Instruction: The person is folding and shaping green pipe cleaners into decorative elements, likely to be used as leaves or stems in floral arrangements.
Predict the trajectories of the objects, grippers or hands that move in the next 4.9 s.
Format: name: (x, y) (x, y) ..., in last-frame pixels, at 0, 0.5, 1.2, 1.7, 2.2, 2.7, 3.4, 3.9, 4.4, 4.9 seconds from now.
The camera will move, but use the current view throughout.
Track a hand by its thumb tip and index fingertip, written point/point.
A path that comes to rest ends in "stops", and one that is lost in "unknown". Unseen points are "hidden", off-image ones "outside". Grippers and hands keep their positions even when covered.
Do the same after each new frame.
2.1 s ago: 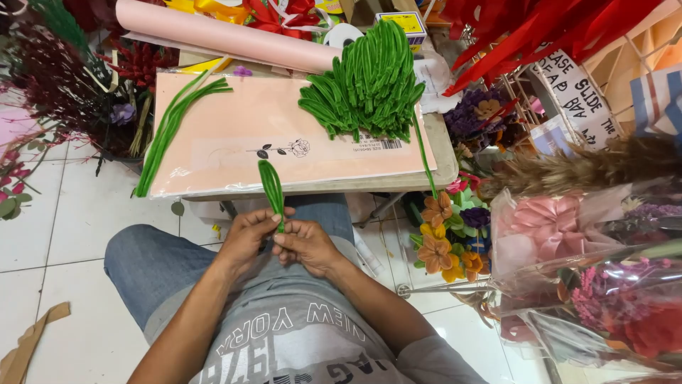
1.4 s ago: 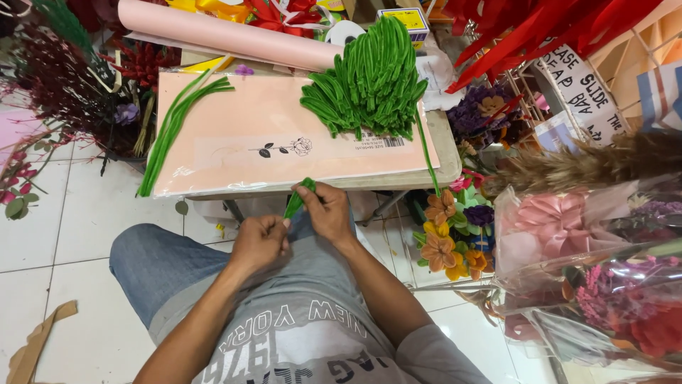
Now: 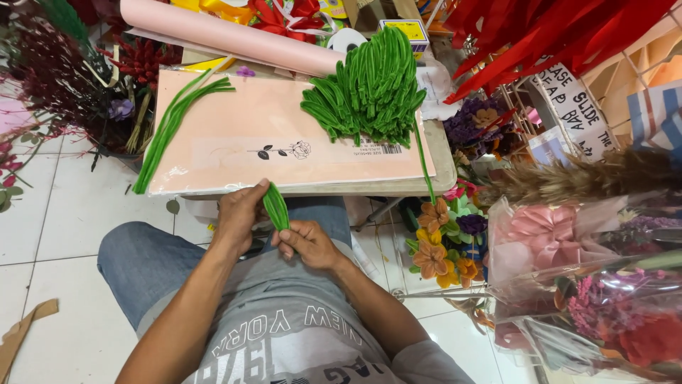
green pipe cleaner leaf: (276, 207) (267, 201) (275, 183) (275, 186) (267, 186) hidden hidden hidden hidden hidden
pair of green pipe cleaners: hidden hidden hidden hidden hidden hidden hidden hidden (181, 80) (204, 126)
bunch of long green pipe cleaners: (168, 123) (168, 123) (168, 123) (168, 123) (168, 123) (168, 123) (168, 123) (183, 119) (212, 136) (209, 141)
left hand: (267, 181)/(270, 196) (254, 171)/(279, 186) (292, 203)/(296, 212) (294, 213)/(300, 215) (287, 209)/(292, 210) (289, 222)/(293, 219) (204, 171)/(206, 169) (163, 155)/(164, 152) (164, 137)/(167, 131) (194, 160)/(187, 164)
right hand: (280, 231)/(275, 247) (279, 229)/(268, 234) (287, 223)/(290, 240) (292, 222)/(283, 230) (292, 223)/(286, 217) (351, 127)/(361, 115) (310, 146)/(316, 141) (315, 144)/(322, 131) (302, 183)/(302, 175) (289, 206)/(286, 199)

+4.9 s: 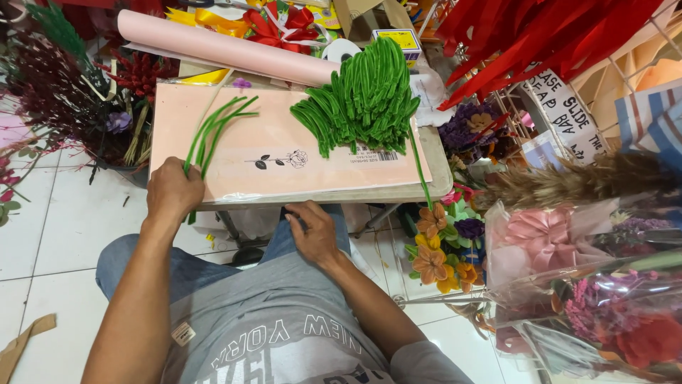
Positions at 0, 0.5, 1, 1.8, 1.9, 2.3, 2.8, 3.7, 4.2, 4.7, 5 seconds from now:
pair of green pipe cleaners: (202, 137) (167, 108) (257, 178) (265, 190) (268, 188) (274, 192) (285, 195) (285, 204) (291, 223) (300, 218) (304, 219)
left hand: (193, 171)/(186, 175) (177, 140)/(187, 144) (267, 208)/(279, 216) (273, 214)/(284, 219) (274, 215)/(286, 218) (288, 222)/(296, 223) (288, 229)/(290, 224) (287, 234)/(288, 228) (276, 267)/(281, 261) (287, 238)/(296, 239) (289, 239)/(292, 255)
right hand: (288, 214)/(284, 207) (282, 232)/(276, 226) (272, 252)/(262, 256) (273, 258)/(269, 247) (274, 254)/(271, 246) (281, 246)/(278, 251) (283, 245)/(275, 256) (277, 261)/(278, 262) (286, 218)/(281, 223) (290, 218)/(285, 223) (318, 199)/(313, 203)

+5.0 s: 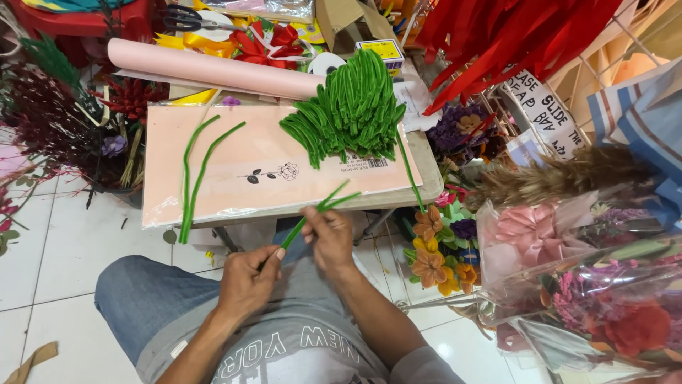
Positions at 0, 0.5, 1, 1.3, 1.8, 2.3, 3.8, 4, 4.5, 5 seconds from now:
pair of green pipe cleaners: (295, 231) (280, 246) (279, 236) (280, 223) (276, 230) (260, 221) (266, 229) (269, 234) (272, 244) (272, 243)
left hand: (281, 252)/(285, 267) (274, 259)/(281, 260) (270, 244)/(275, 240) (269, 234)/(276, 234) (283, 235)/(282, 247) (260, 212)/(267, 217) (251, 217)/(246, 208) (249, 226)/(250, 223) (258, 238)/(262, 238) (268, 239)/(272, 241)
right hand: (308, 210)/(303, 215) (379, 171)/(375, 163) (287, 239)/(279, 234) (294, 216)/(286, 216) (274, 213)/(263, 211) (271, 239)/(267, 237) (282, 248)/(280, 249) (289, 250)/(287, 249) (297, 252)/(299, 217) (272, 245)/(265, 236)

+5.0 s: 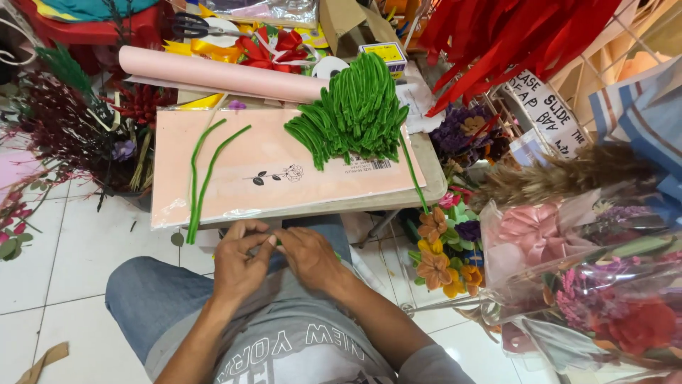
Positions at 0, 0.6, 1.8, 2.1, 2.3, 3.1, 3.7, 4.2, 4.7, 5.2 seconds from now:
pair of green pipe cleaners: (277, 243) hidden (289, 258) (288, 256) (273, 240) (260, 243) (264, 247) (267, 258) (258, 258) (263, 248)
left hand: (273, 240)/(277, 242) (295, 269)/(278, 284) (273, 245)/(280, 229) (270, 242)/(274, 226) (241, 232)/(241, 215) (246, 233)/(244, 221) (251, 237)/(249, 224) (254, 236)/(251, 223) (239, 230)/(233, 218) (245, 232)/(240, 220)
right hand: (277, 245)/(270, 236) (293, 279)/(298, 287) (288, 247)/(283, 238) (288, 248)/(283, 233) (291, 251)/(281, 237) (317, 231)/(302, 214) (321, 285)/(310, 278) (292, 294)/(282, 294) (287, 288)/(277, 286) (287, 272)/(271, 264)

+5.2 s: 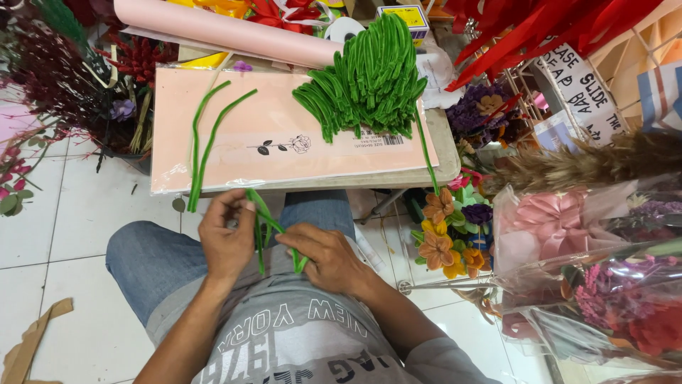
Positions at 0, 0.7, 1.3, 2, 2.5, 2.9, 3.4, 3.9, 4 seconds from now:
pair of green pipe cleaners: (267, 221) (286, 226) (291, 241) (303, 233) (283, 209) (306, 214) (294, 213) (299, 229) (301, 227)
left hand: (249, 204)/(244, 191) (272, 216)/(272, 194) (288, 229)/(292, 213) (301, 241)/(304, 224) (274, 213)/(285, 220) (299, 228)/(303, 229) (282, 219)/(289, 221) (289, 226)/(297, 225) (290, 225)/(299, 222)
right hand: (292, 247)/(276, 238) (307, 236)/(285, 203) (299, 242)/(297, 194) (349, 197)/(336, 195) (363, 192)/(382, 165) (298, 207)/(294, 209) (302, 212)/(299, 219) (294, 231)/(301, 225) (300, 222)/(310, 233)

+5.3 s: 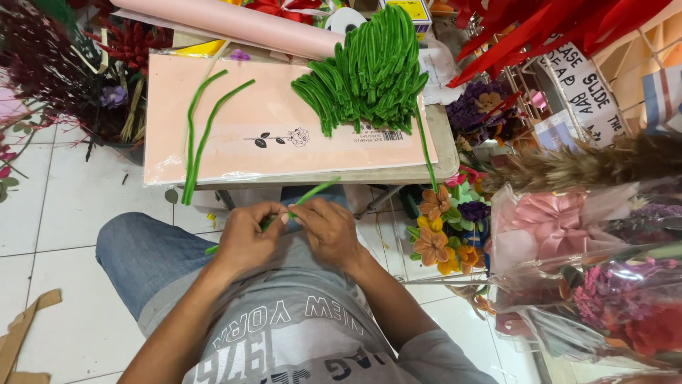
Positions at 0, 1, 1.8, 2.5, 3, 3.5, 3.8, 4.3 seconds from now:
pair of green pipe cleaners: (289, 214) (293, 209) (288, 241) (283, 226) (285, 226) (284, 225) (269, 202) (269, 202)
left hand: (286, 218)/(291, 218) (285, 208)/(290, 208) (291, 210)/(294, 212) (282, 197)/(283, 196) (280, 194)/(281, 187) (282, 194)/(279, 185) (267, 183)/(264, 176) (271, 178)/(278, 182)
right hand: (296, 214)/(289, 206) (293, 212)/(297, 206) (295, 201)/(291, 203) (292, 202)/(282, 204) (284, 204)/(276, 211) (281, 208)/(273, 213) (278, 220)/(269, 232) (278, 220)/(269, 235)

